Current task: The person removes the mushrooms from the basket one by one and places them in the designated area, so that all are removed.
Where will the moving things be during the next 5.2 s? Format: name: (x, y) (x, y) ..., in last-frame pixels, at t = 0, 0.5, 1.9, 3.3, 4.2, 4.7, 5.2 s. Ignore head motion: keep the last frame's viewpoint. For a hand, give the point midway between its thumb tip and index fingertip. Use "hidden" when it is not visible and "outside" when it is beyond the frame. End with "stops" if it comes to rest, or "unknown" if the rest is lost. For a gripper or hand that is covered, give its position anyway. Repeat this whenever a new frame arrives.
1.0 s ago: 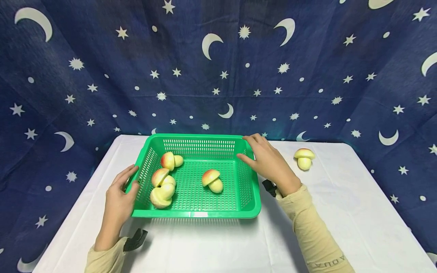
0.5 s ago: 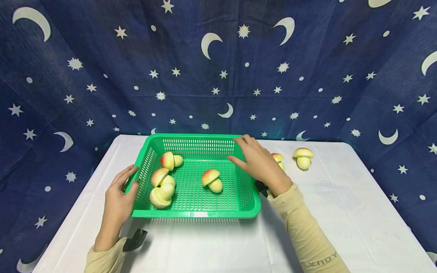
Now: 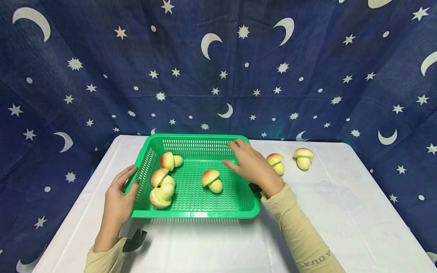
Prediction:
yellow toy mushroom with red cap: (212, 180) (212, 180) (212, 180) (211, 181) (210, 176) (213, 170) (222, 165)
right hand: (225, 154) (219, 157) (209, 170) (205, 181) (205, 177) (209, 170) (219, 163)

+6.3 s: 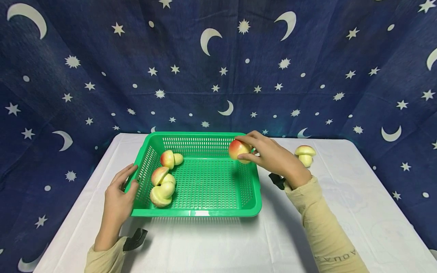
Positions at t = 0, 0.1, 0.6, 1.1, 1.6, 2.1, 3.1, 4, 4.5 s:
yellow toy mushroom with red cap: (240, 151) (241, 150) (249, 147) (255, 149) (261, 152) (267, 152) (281, 151) (290, 150) (292, 151)
right hand: (238, 149) (241, 148) (250, 145) (255, 146) (260, 148) (267, 147) (283, 147) (292, 145) (295, 146)

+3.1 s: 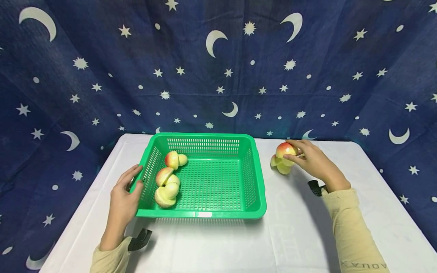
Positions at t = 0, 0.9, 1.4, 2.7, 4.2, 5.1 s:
yellow toy mushroom with red cap: (286, 153) (295, 152) (298, 153) (295, 159) stops
right hand: (288, 149) (297, 147) (300, 148) (296, 155) (294, 154) (290, 147)

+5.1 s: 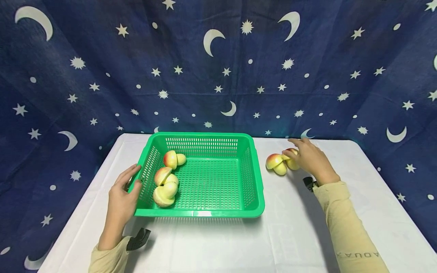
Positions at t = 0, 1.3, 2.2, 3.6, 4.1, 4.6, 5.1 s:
right hand: (288, 146) (252, 139) (230, 138) (203, 149) (194, 151) (182, 155) (172, 156)

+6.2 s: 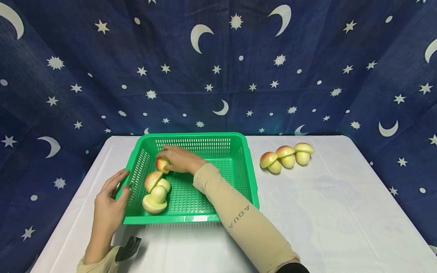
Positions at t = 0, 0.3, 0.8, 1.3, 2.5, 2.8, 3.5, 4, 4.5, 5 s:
yellow toy mushroom with red cap: (164, 165) (166, 165) (168, 165) (167, 159) (178, 156) (185, 154) (207, 152) (225, 151) (236, 151) (248, 154)
right hand: (160, 166) (162, 166) (164, 166) (164, 161) (174, 158) (181, 155) (203, 152) (223, 151) (235, 150) (246, 153)

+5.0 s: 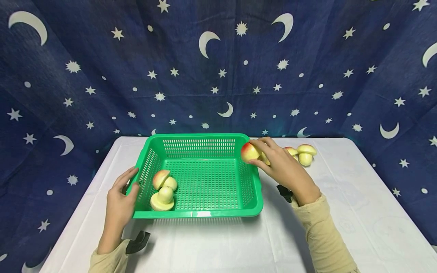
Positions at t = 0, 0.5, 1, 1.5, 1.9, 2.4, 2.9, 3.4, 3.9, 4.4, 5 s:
yellow toy mushroom with red cap: (252, 153) (260, 156) (267, 159) (275, 168) (278, 175) (280, 180) stops
right hand: (250, 152) (260, 156) (268, 159) (275, 166) (278, 173) (280, 179) (282, 179) (283, 178) (284, 175) (278, 169) (265, 163)

